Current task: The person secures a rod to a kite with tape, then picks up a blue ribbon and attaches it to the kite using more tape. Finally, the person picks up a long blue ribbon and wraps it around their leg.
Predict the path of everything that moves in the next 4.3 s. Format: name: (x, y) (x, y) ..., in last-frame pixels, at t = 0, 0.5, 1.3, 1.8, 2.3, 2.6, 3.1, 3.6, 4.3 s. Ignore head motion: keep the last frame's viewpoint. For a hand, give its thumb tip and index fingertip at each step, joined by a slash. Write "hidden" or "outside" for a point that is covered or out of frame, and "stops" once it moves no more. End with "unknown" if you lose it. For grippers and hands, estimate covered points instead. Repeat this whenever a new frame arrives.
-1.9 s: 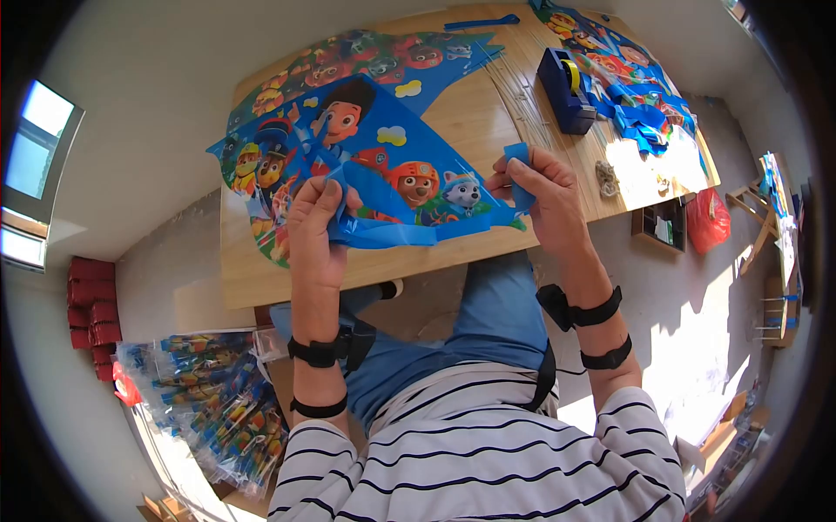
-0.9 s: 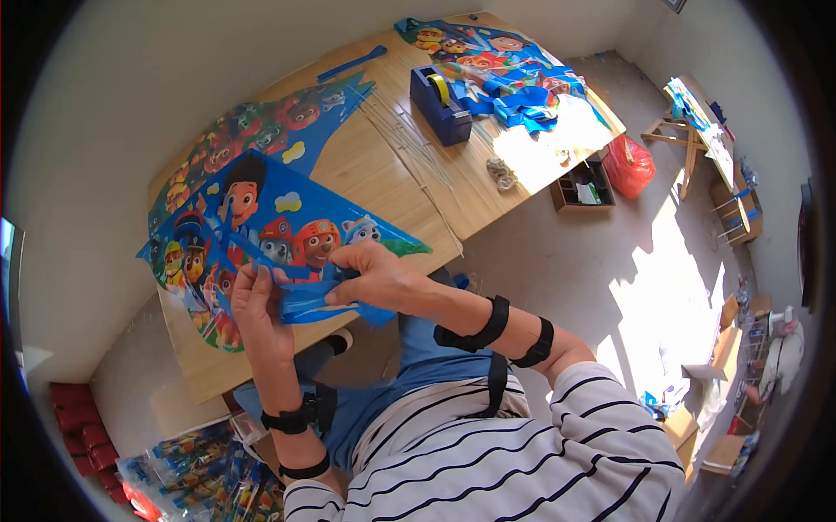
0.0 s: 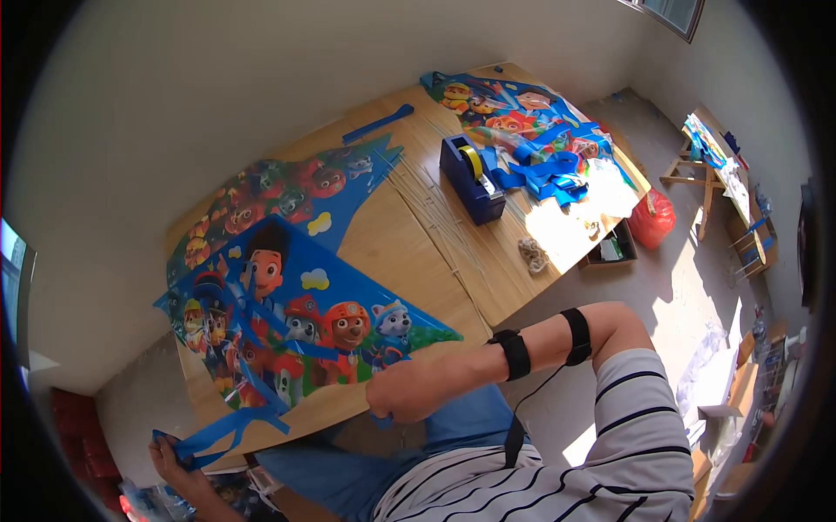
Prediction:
blue ribbon: (381, 420) (403, 98) (421, 135) stops
blue ribbon: (222, 431) (229, 417) (232, 425) (260, 465) (279, 485) (309, 470) (317, 507) (285, 513) (184, 513)
left hand: (157, 436)/(160, 438) (189, 415)/(194, 416) (199, 415)/(199, 410) (219, 447)/(222, 444) (238, 488)/(238, 480) (278, 489)/(277, 485) (313, 513)/(293, 493) outside (155, 520)/(155, 519)
right hand: (400, 410)/(397, 407) (394, 88)/(400, 85) (405, 91)/(412, 100) (282, 468)/(259, 441) (303, 482)/(304, 473) (334, 461)/(330, 452) (323, 509)/(315, 505) (291, 485)/(291, 478) (306, 421)/(309, 414)

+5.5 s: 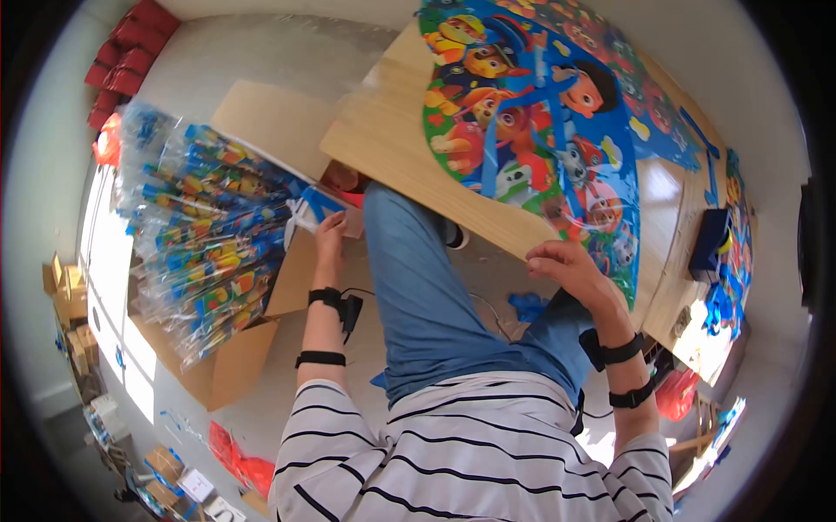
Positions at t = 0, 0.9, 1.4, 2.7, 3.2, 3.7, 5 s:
blue ribbon: (562, 163) (569, 185) (603, 222) (565, 262) (579, 265) (596, 288) (599, 272)
left hand: (346, 223)/(344, 212) (547, 145)/(558, 141) (614, 268)/(620, 267) (595, 224)/(605, 183) (463, 280)/(465, 251) (605, 305)/(610, 289) (606, 280)/(606, 276)
right hand: (533, 263)/(530, 261) (594, 247)/(597, 243) (635, 271)/(622, 272) (619, 289)/(626, 263) (659, 304)/(669, 277) (625, 316)/(628, 287) (631, 264)/(632, 264)

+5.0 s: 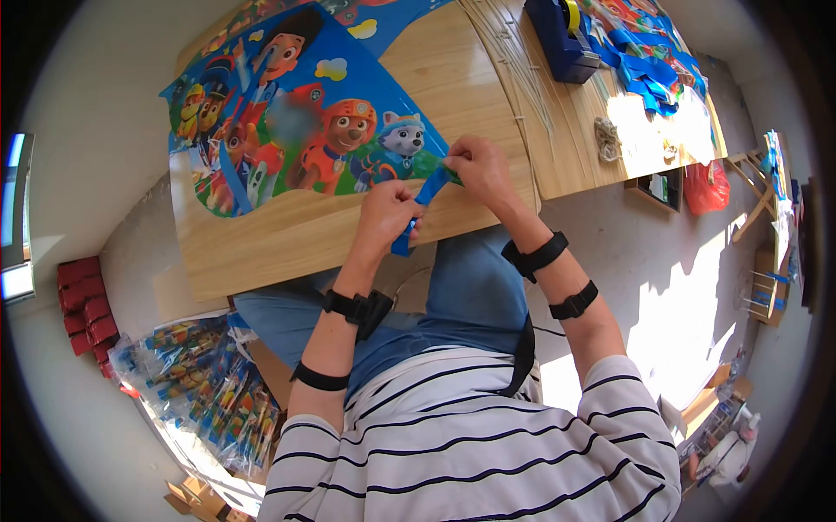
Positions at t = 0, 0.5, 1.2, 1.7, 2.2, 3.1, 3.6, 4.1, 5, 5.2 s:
blue ribbon: (421, 202) (422, 199) (433, 185) (443, 175) stops
piece of clear tape: hidden hidden hidden hidden hidden hidden hidden hidden (591, 68) (582, 88)
left hand: (423, 209)/(416, 207) (423, 207)/(415, 205) (424, 230)/(420, 197) (447, 236)/(438, 187) stops
right hand: (448, 160)/(454, 156) (449, 168)/(454, 158) (448, 171)/(454, 161) (451, 162)/(455, 156) (449, 164)/(456, 157) (594, 45)/(598, 48) (597, 50)/(596, 57) (596, 80)/(594, 84) (590, 72)/(586, 77) (587, 85)/(584, 90)

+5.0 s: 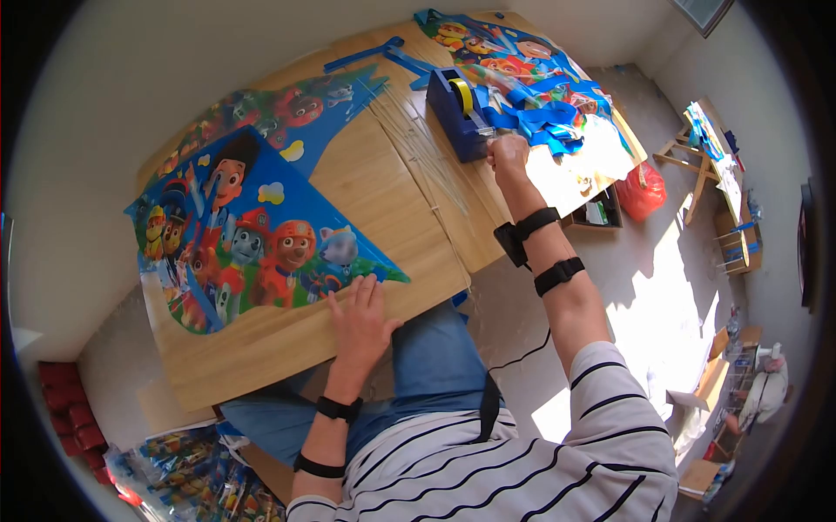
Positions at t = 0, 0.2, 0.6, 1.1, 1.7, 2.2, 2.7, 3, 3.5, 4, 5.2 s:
blue cartoon-printed kite: (246, 238) (246, 238) (246, 238) (246, 238) (246, 238) (246, 238) (246, 238) (246, 238) (248, 241) (248, 240) (286, 251)
blue ribbon: (378, 274) (375, 273) (374, 275) (373, 275) (371, 274) (369, 282) (369, 295) (366, 297) (365, 296) (364, 300) (340, 323)
piece of clear tape: (490, 141) (488, 160) (388, 257) (383, 269) (380, 272) hidden hidden hidden hidden hidden hidden
left hand: (397, 322)/(377, 285) (396, 321)/(377, 283) (396, 322)/(377, 285) (394, 321)/(375, 284) (394, 321)/(377, 284) (368, 275)/(364, 269) (375, 263)/(363, 261) (377, 264)/(364, 262) (376, 264)/(363, 262) (372, 261)/(362, 259) (296, 352)/(258, 334)
right hand: (489, 145)/(487, 150) (490, 156)/(490, 161) (388, 257)/(389, 260) (384, 269)/(390, 271) (382, 269)/(392, 270) (384, 268)/(392, 269) (384, 268)/(396, 277) (405, 268)/(419, 274) (389, 269)/(400, 268) (388, 263)/(394, 260) (405, 130)/(400, 121)

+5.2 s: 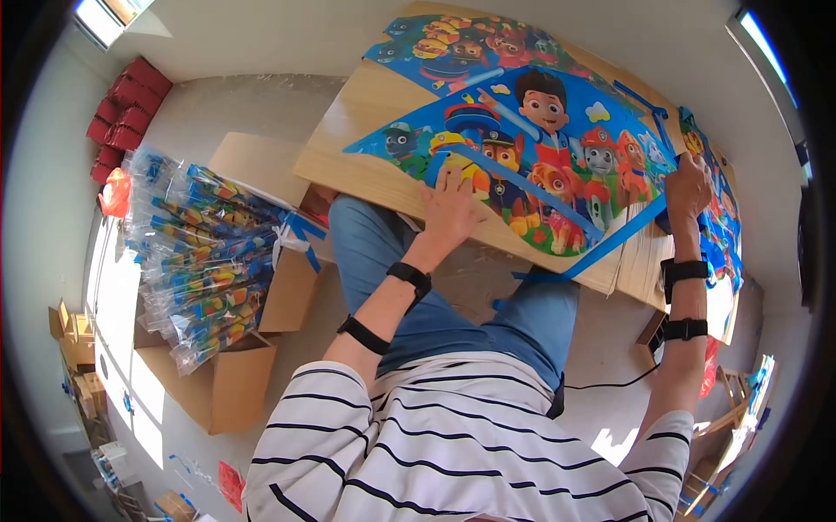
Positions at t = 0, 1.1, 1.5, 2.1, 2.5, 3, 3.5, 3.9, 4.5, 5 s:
blue cartoon-printed kite: (529, 157) (523, 152) (522, 145) (516, 137) (520, 141) (528, 140) (534, 140) (545, 128) (548, 142) (548, 142)
blue ribbon: (522, 183) (522, 183) (522, 183) (522, 183) (522, 183) (548, 167) (553, 140) (553, 140) (576, 160) (502, 246)
left hand: (483, 218)/(472, 179) (471, 225)/(467, 184) (472, 226)/(468, 184) (504, 229)/(501, 195) (470, 218)/(465, 184) (489, 244)/(486, 202) (491, 238)/(484, 192) (527, 224)/(519, 181) (490, 237)/(485, 198) (414, 227)/(413, 215)
right hand: (683, 170)/(683, 164) (544, 258)/(555, 234) (540, 259)/(556, 226) (561, 228)/(581, 203) (533, 196)/(546, 170) (491, 172)/(496, 160) (573, 183)/(597, 173) (582, 148)/(595, 134) (505, 170)/(507, 165) (429, 241)/(429, 248)

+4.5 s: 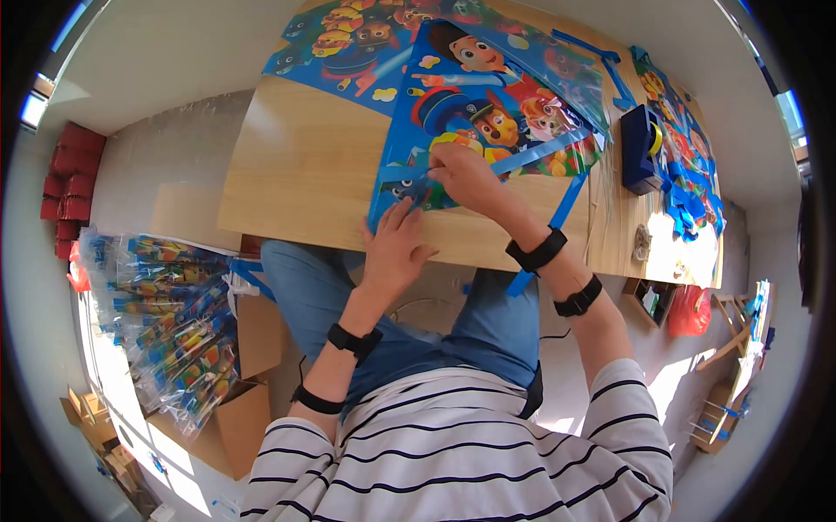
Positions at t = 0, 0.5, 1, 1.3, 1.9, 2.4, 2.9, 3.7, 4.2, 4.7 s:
blue ribbon: (516, 161) (394, 392) (333, 357) (396, 305) (401, 261) (403, 253) (405, 249) (407, 247) (411, 250) (439, 256)
left hand: (432, 256)/(418, 212) (323, 314)/(320, 295) (231, 283)/(226, 267) (387, 259)/(383, 259) (371, 269)/(369, 247) (395, 268)/(397, 234) stops
right hand: (434, 176)/(435, 170) (346, 319)/(350, 323) (434, 331)/(427, 309) (402, 292)/(402, 277) (405, 262)/(408, 269) (412, 257)/(421, 264) (414, 255)/(421, 261) (413, 253)/(421, 260) (422, 260)/(431, 259) (659, 179)/(662, 181)

